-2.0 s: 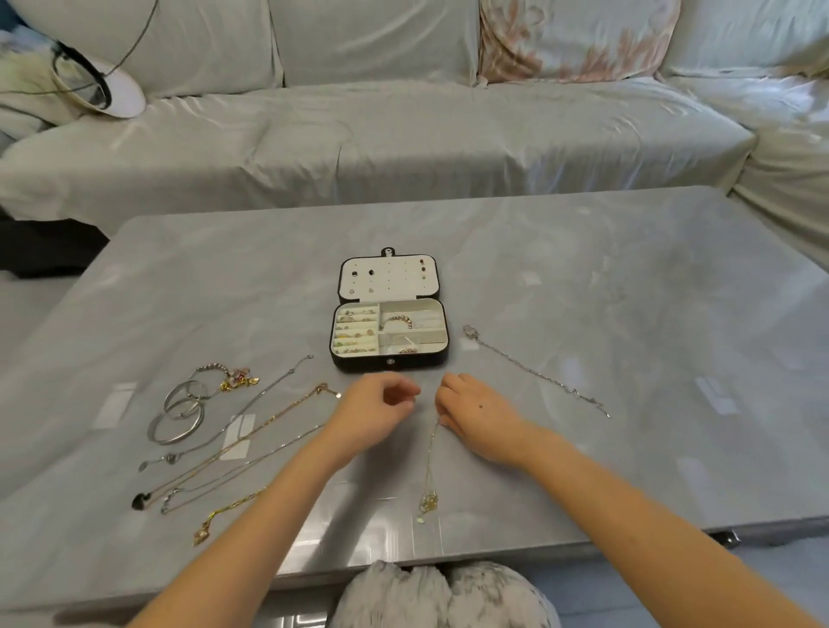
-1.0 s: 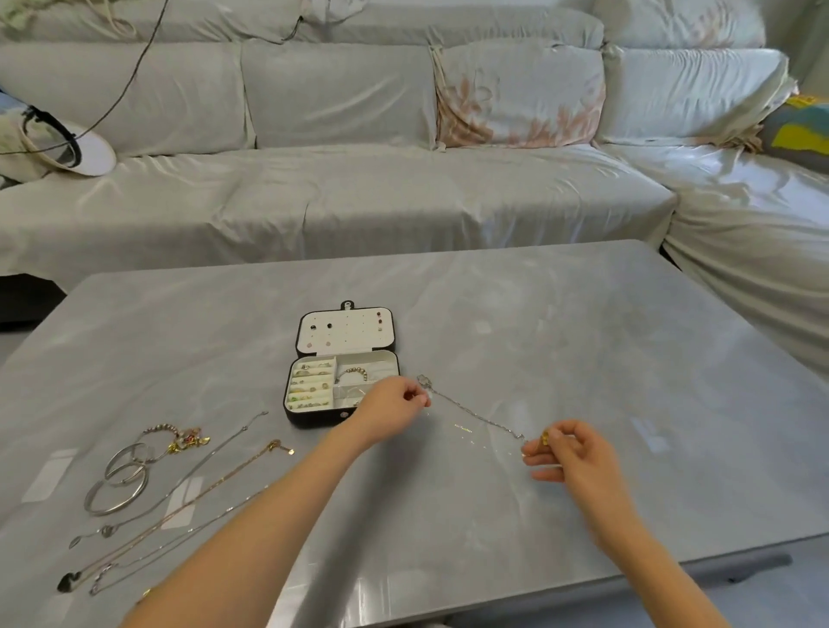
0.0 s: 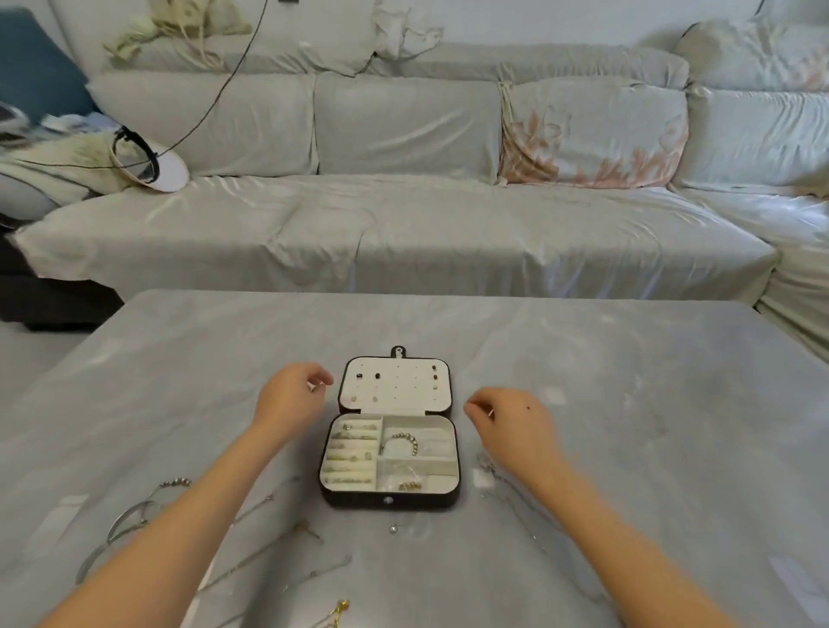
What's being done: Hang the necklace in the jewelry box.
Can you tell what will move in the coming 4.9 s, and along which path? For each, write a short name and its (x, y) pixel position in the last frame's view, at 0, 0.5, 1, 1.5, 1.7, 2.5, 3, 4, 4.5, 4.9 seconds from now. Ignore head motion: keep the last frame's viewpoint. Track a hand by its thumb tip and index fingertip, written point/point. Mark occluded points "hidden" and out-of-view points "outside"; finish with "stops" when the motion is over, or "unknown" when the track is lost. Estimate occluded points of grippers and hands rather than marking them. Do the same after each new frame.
silver necklace with heart pendant: (525, 499) (525, 499) (525, 499) (525, 499) (525, 499) (525, 499) (525, 499) (640, 490) (610, 477) (596, 472)
left hand: (319, 382)/(334, 383) (353, 377)/(351, 370) (342, 374)/(345, 366) (341, 375)/(344, 367) (343, 373)/(345, 368) (390, 392)/(398, 384) (420, 401)/(425, 403) (632, 485)/(635, 491) (608, 469)/(610, 473) (595, 457)/(597, 463)
right hand: (472, 398)/(471, 409) (398, 348)/(400, 353) (410, 338)/(408, 354) (401, 344)/(402, 355) (398, 328)/(401, 336) (399, 483)/(401, 490) (611, 513)/(601, 520) (659, 484)/(649, 474) (622, 471)/(620, 481) (607, 474)/(605, 479)

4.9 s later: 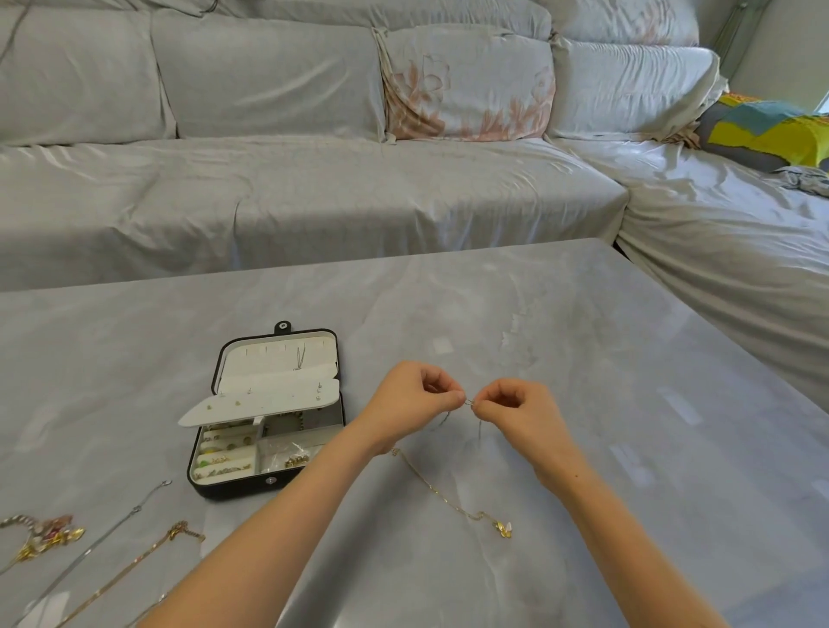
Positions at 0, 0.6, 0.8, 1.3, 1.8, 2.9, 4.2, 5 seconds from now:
silver necklace with heart pendant: (466, 407) (455, 397) (430, 388) (373, 304) (244, 265) (254, 337) (269, 344) (279, 360)
left hand: (463, 394)/(465, 399) (460, 381)/(461, 387) (452, 362)/(453, 369) (265, 342)/(283, 339) (263, 366)/(267, 368) (247, 368)/(247, 369) (250, 369)/(258, 370) (258, 357)/(271, 350)
right hand: (474, 406)/(472, 412) (469, 393)/(461, 400) (472, 359)/(466, 369) (378, 210)/(380, 244) (245, 148)/(251, 180) (252, 309)/(262, 312) (270, 336)/(284, 294) (442, 442)/(440, 446)

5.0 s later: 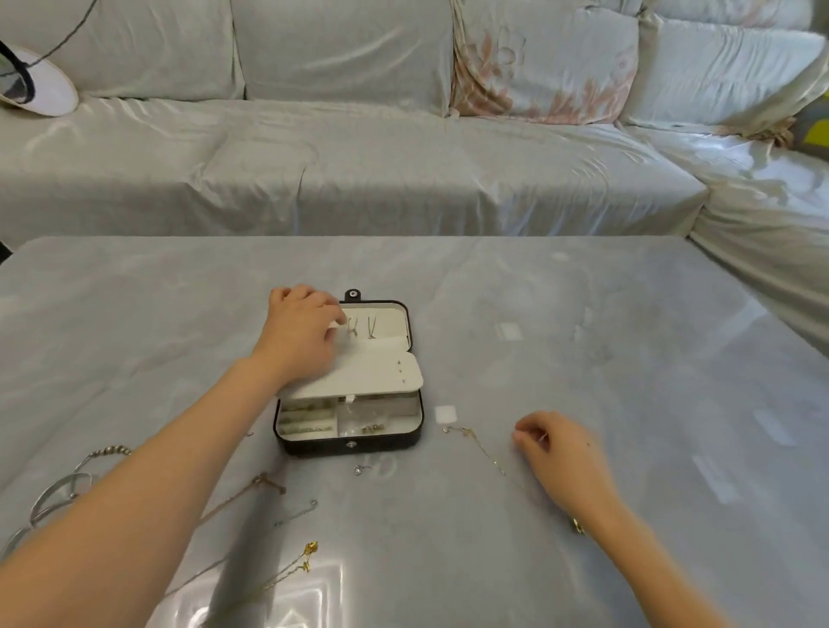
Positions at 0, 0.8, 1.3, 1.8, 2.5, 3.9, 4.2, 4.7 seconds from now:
gold necklace with butterfly pendant: (499, 469) (508, 487) (528, 489) (554, 492) (538, 478) (542, 468) (543, 468) (534, 448)
left hand: (336, 323)/(347, 318) (463, 419)/(469, 427) (506, 412)/(513, 417) (522, 433)/(519, 435) (537, 424)/(536, 427) (518, 392)/(527, 391) (505, 384)/(525, 373) (512, 397)/(515, 397)
right hand: (516, 429)/(512, 432) (586, 499)/(589, 512) (506, 433)/(495, 431) (525, 433)/(522, 435) (539, 424)/(542, 428) (536, 410)/(529, 414) (519, 398)/(503, 407) (525, 383)/(523, 377)

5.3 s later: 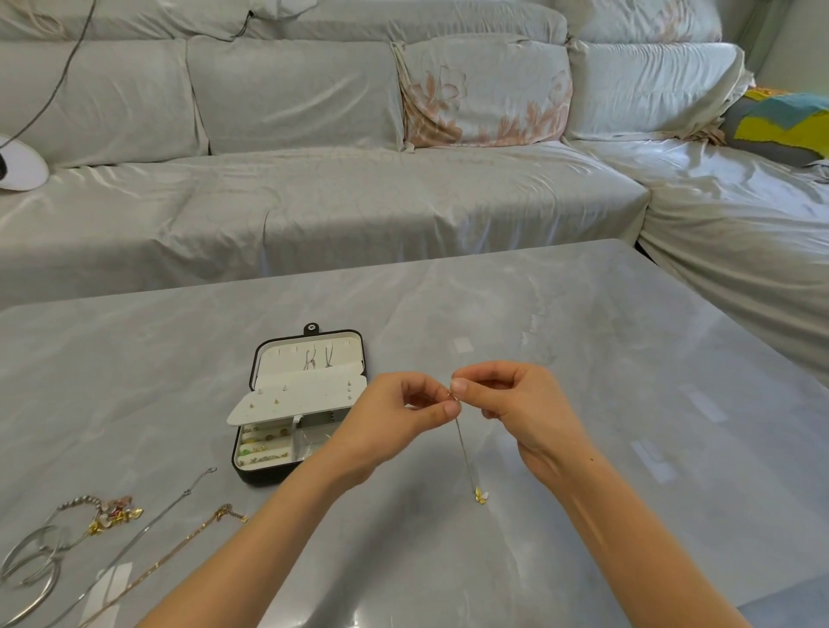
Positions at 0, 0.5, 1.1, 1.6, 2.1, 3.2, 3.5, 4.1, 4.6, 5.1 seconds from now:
gold necklace with butterfly pendant: (465, 448) (462, 449) (396, 376) (380, 304) (329, 289) (340, 329) (342, 332) (346, 331) (347, 349) (347, 349)
black jewelry box with cream lining: (302, 404) (302, 404) (302, 404) (314, 410) (317, 405) (312, 398) (309, 397) (311, 399) (312, 401) (319, 406)
left hand: (460, 402)/(456, 406) (451, 403)/(450, 410) (398, 320)/(405, 320) (320, 346)/(335, 346) (336, 349)/(338, 353) (326, 366)/(333, 360) (327, 367)/(333, 361) (327, 364)/(336, 345) (325, 365)/(336, 340) (321, 359)/(336, 348)
right hand: (447, 384)/(450, 377) (455, 411)/(446, 408) (401, 310)/(406, 315) (370, 224)/(344, 227) (332, 226)/(310, 226) (344, 313)/(342, 316) (345, 303)/(345, 311) (345, 328)/(342, 302) (348, 339)/(343, 306) (361, 325)/(362, 312)

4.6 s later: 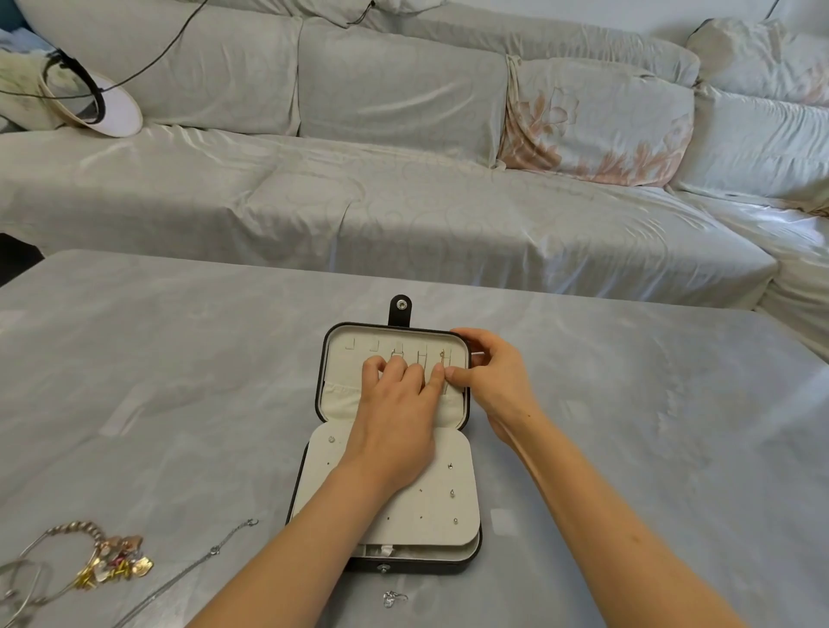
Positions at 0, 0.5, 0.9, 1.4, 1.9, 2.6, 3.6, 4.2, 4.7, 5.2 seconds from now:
rose-gold necklace with black pendant: hidden hidden outside outside outside outside (356, 375) (426, 284) (413, 265) (377, 334)
left hand: (419, 407)/(431, 372) (409, 393)/(425, 381) (221, 457)/(221, 460) outside outside outside (141, 339)/(118, 332) (345, 371)/(360, 363) (355, 392)/(353, 400) (356, 402)/(353, 403)
right hand: (445, 374)/(449, 331) (475, 364)/(475, 345) (356, 485)/(349, 491) outside outside outside (530, 418)/(513, 424) (420, 133)/(415, 158) (428, 148)/(412, 165) (359, 258)/(352, 274)

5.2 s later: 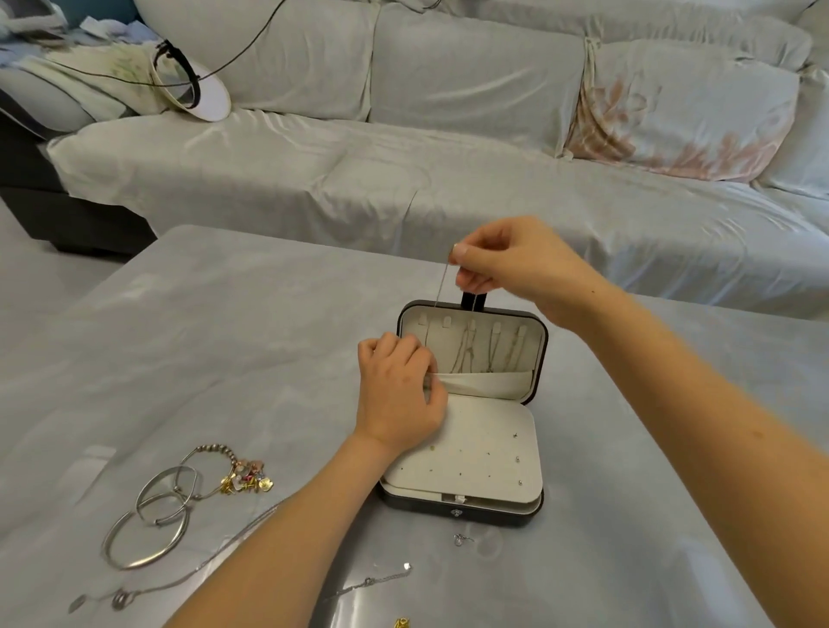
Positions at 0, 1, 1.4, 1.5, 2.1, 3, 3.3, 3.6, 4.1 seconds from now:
rose-gold necklace with black pendant: (451, 317) (442, 342) (440, 356) stops
thin silver necklace with curved pendant: (365, 583) (365, 583) (365, 583) (365, 583) (365, 583) (365, 583) (226, 627) (228, 612) (345, 392)
black jewelry box with cream lining: (465, 412) (465, 412) (463, 410) (463, 410) (463, 421) (464, 429) stops
left hand: (434, 375)/(431, 376) (429, 376)/(428, 374) (427, 376)/(429, 371) (427, 377)/(430, 365) (436, 371)/(433, 367) outside outside (190, 587)/(169, 625) (248, 304)/(253, 327)
right hand: (454, 250)/(447, 264) (443, 307)/(472, 284) (456, 296)/(474, 276) (457, 296)/(474, 275) (466, 335)/(486, 312) (313, 620)/(320, 626) (321, 615)/(325, 622) (252, 597)/(255, 534) (427, 537)/(428, 573)

